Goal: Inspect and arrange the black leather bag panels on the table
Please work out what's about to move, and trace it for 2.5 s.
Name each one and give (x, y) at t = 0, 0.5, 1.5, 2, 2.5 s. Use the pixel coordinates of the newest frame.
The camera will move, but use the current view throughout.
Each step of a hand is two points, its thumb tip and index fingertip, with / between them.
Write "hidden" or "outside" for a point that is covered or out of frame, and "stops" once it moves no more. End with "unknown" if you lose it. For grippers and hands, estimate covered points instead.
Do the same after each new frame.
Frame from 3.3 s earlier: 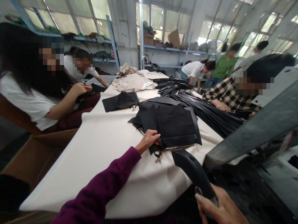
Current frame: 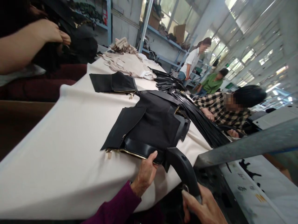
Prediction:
black handheld tool with curved nozzle: (185, 171) (191, 162) (205, 153) (205, 170) (179, 161)
left hand: (157, 154)/(157, 152) (155, 153)/(156, 150) (143, 151)/(142, 149) (171, 152)/(173, 139) (152, 145)/(154, 127)
right hand: (184, 188)/(187, 206) (186, 173)/(189, 185) (198, 159)/(198, 171) (200, 184)/(201, 196) (176, 182)/(177, 192)

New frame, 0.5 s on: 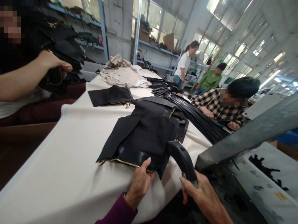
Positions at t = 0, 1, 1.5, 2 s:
black handheld tool with curved nozzle: (184, 162) (197, 150) (197, 168) (168, 162)
left hand: (151, 157)/(151, 154) (137, 156)/(136, 155) (165, 155)/(166, 141) (142, 149)/(144, 131)
right hand: (180, 174)/(185, 186) (190, 158)/(193, 170) (194, 183)/(197, 196) (165, 183)/(169, 193)

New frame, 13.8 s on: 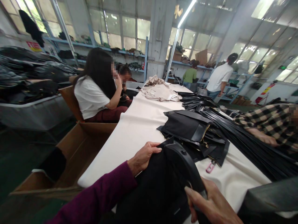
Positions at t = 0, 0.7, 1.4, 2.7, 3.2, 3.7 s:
black handheld tool with curved nozzle: hidden (204, 171) (252, 202) outside outside outside
black leather bag panel with gold zipper: (156, 187) (161, 200) outside (151, 187) (148, 178) (146, 174)
left hand: (164, 153)/(169, 148) (165, 163)/(170, 156) (153, 167)/(157, 159) (162, 148)/(160, 146) (185, 204)/(185, 188) (182, 209)/(192, 207)

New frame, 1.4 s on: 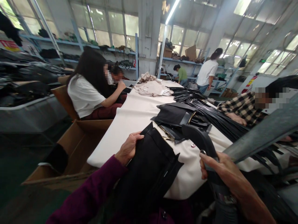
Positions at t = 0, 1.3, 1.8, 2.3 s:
black handheld tool with curved nozzle: (206, 144) (213, 179) (210, 180) (205, 179)
black leather bag panel with gold zipper: (149, 171) (147, 161) (144, 152) (142, 150)
left hand: (146, 138)/(149, 134) (154, 131)/(153, 131) (172, 165)/(172, 156) (170, 168)/(177, 167)
right hand: (198, 153)/(202, 168) (213, 195)/(222, 215) (209, 195)/(220, 221) (204, 194)/(213, 208)

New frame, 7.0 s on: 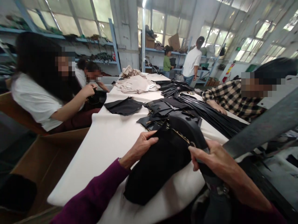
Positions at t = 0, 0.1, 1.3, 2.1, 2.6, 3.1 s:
black handheld tool with curved nozzle: (194, 134) (207, 137) hidden hidden (166, 138) (183, 137)
black leather bag panel with gold zipper: (158, 163) (155, 161) (160, 166) (153, 158) (148, 171) (155, 167)
left hand: (159, 141)/(164, 136) (153, 136)/(157, 132) (186, 152)/(193, 148) (151, 125)/(151, 123) (148, 141)/(153, 134) (143, 141)/(146, 134)
right hand: (189, 150)/(196, 163) (200, 151)/(208, 167) unknown

